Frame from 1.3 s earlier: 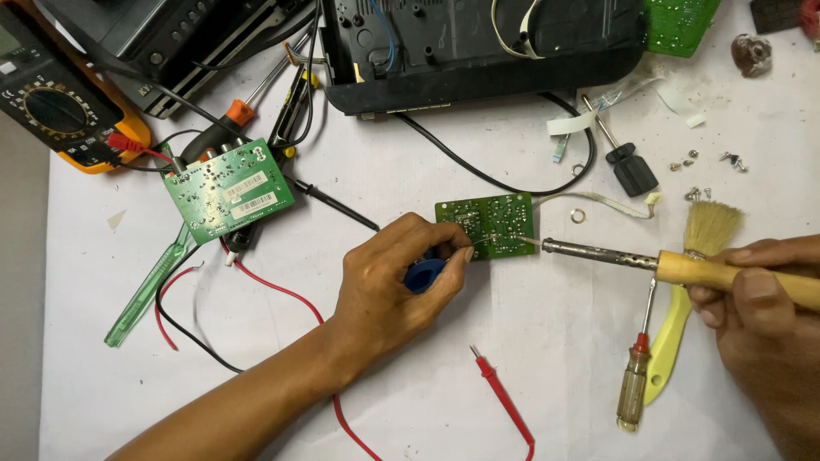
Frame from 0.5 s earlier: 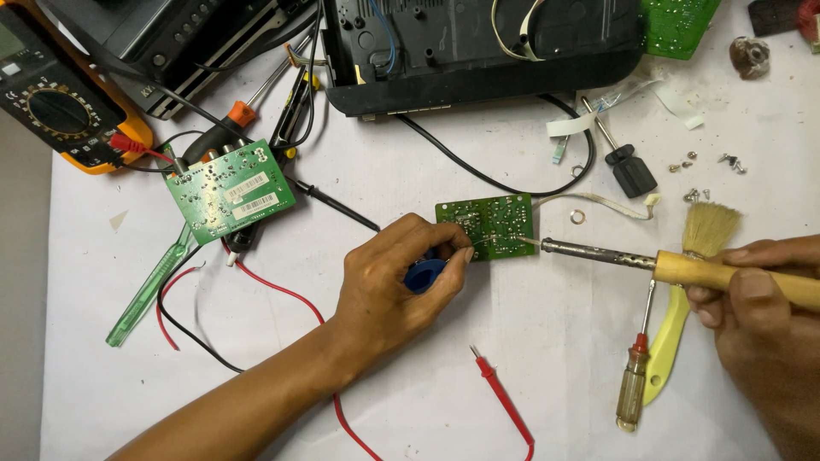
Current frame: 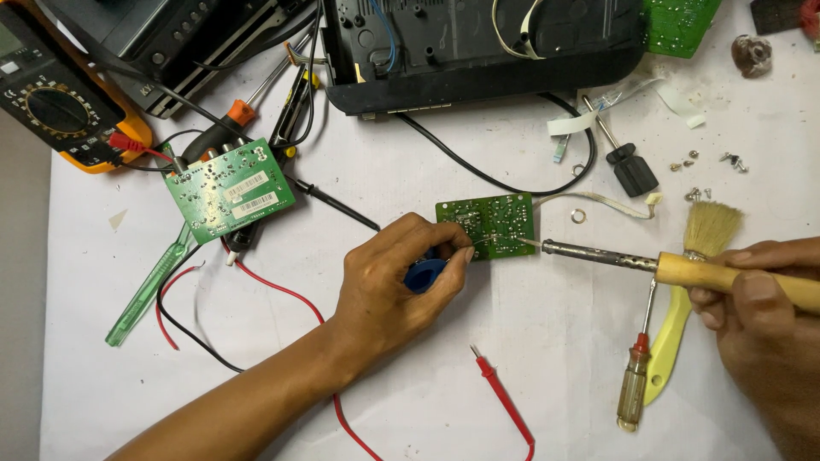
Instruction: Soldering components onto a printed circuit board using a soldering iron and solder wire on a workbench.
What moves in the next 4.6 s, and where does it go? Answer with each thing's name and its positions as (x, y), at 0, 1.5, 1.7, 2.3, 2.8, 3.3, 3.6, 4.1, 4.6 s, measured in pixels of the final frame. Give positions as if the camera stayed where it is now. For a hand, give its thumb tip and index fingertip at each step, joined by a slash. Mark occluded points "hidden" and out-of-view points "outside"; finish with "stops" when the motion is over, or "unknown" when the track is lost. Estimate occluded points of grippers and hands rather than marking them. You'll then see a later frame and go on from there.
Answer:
soldering iron with wooden handle: (669, 268) (682, 268) (795, 248) (742, 258) (682, 270) (682, 269) (677, 269) stops
right hand: (752, 268)/(728, 270) (766, 277)/(725, 287) (786, 308)/(810, 264) unknown

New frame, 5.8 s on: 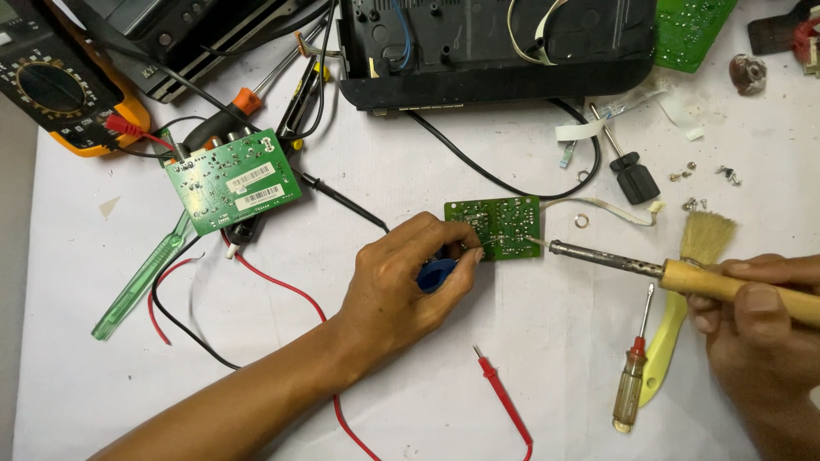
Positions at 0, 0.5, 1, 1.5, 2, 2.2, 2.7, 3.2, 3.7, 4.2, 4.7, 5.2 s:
soldering iron with wooden handle: (673, 275) (671, 275) (671, 275) (667, 287) (669, 289) (664, 291) (660, 294) (664, 295) (658, 294) (662, 295) (689, 281) (690, 277)
right hand: (750, 287)/(739, 282) (750, 279)/(738, 280) (751, 282)/(739, 280) (745, 301)/(719, 305) (749, 302)/(726, 310) (744, 310)/(740, 300) (735, 312)/(740, 304) (737, 311)/(747, 303) (734, 316)/(737, 308) (735, 314)/(742, 308) (748, 302)/(740, 300) (749, 306)/(743, 308)

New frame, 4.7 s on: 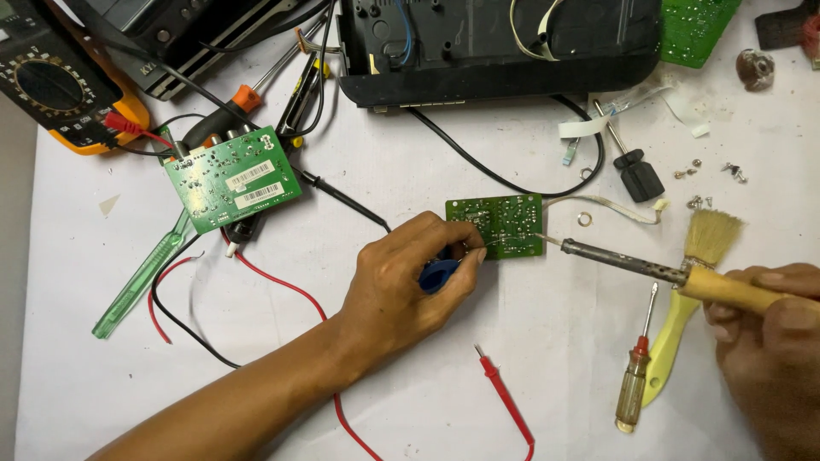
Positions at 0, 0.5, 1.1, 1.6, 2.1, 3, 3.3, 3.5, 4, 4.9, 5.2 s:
soldering iron with wooden handle: (694, 280) (695, 276) (674, 279) (670, 280) (670, 280) (691, 270) (754, 228) (750, 220) (727, 252) stops
blue spool of solder wire: (438, 273) (441, 276) (437, 270) (438, 271) (435, 272) (425, 262) (388, 243) (399, 255) (398, 252) (394, 249) (417, 254)
small green circuit board with white cable: (495, 227) (495, 227) (495, 227) (495, 227) (495, 227) (495, 227) (495, 227) (495, 227) (495, 227) (505, 231) (533, 226)
left hand: (476, 250)/(477, 241) (481, 256)/(483, 248) (475, 249)/(474, 241) (478, 249)/(475, 241) (474, 248)/(474, 240) (468, 239)/(466, 235) (440, 215)/(433, 212) (447, 231)/(444, 228) (446, 234)/(442, 230) (443, 232)/(439, 232) (464, 242)/(460, 246)
right hand: (754, 302)/(746, 299) (755, 305)/(749, 307) (759, 288)/(746, 281) (751, 289)/(741, 285) (757, 296)/(747, 285) (748, 290)/(747, 288) (792, 257)/(802, 236) (814, 236)/(805, 230) (776, 290)/(775, 274) (752, 293)/(751, 304) (795, 284)/(762, 270)

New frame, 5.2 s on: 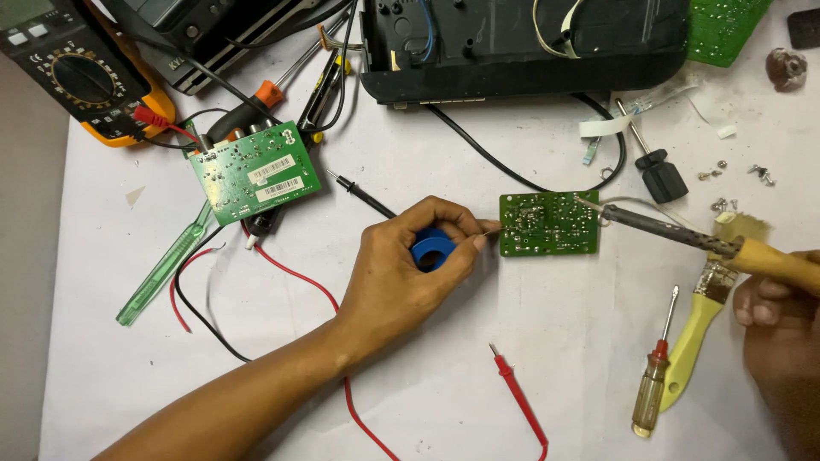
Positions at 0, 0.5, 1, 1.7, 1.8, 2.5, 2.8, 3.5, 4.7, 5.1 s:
soldering iron with wooden handle: (744, 254) (693, 285) (681, 285) (672, 282) (673, 282) (671, 281) (672, 281) (677, 281) (673, 275) (670, 275)
blue spool of solder wire: (432, 250) (448, 264) stops
right hand: outside/(786, 276) (775, 307)/(738, 330) (757, 302)/(723, 333) (757, 288)/(752, 285) (754, 288)/(751, 287) (755, 285)/(752, 284) (754, 289)/(748, 289) (761, 291)/(756, 284) (755, 280)/(749, 280) (753, 282)/(749, 277)

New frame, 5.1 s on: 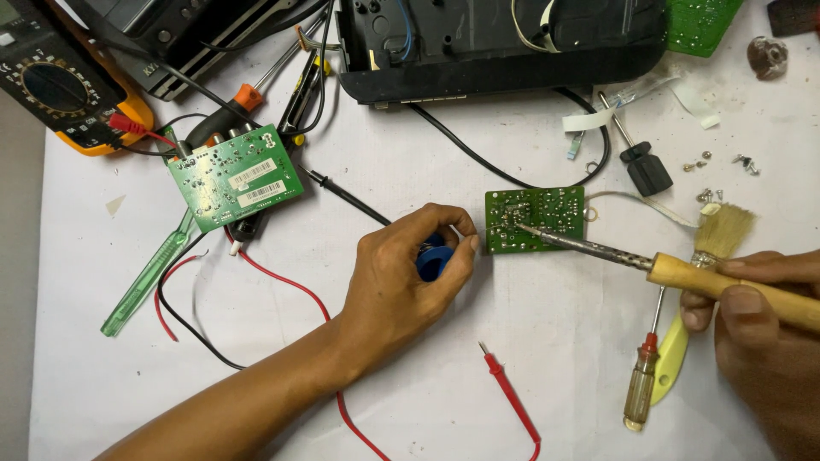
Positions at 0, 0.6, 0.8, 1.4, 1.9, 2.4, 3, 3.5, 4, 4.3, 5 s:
right hand: (742, 273)/(739, 267) (741, 276)/(733, 271) (740, 279)/(727, 285) (739, 288)/(729, 288) (727, 293)/(714, 307) (743, 292)/(741, 289) (739, 289)/(730, 286) (739, 289)/(736, 283) (740, 291)/(738, 284) (731, 298)/(707, 309) (743, 297)/(736, 288)

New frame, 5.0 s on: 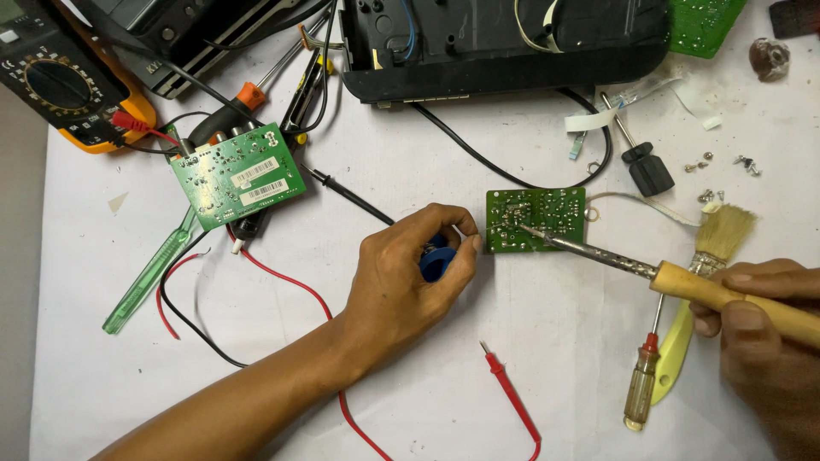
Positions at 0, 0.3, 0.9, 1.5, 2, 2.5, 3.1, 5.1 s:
soldering iron with wooden handle: (664, 277) (661, 275) (664, 273) (667, 270) (717, 248) (757, 231) (691, 239) hidden
right hand: (744, 297)/(737, 288) (739, 293)/(731, 298) (743, 289)/(736, 288) (746, 293)/(730, 306) unknown

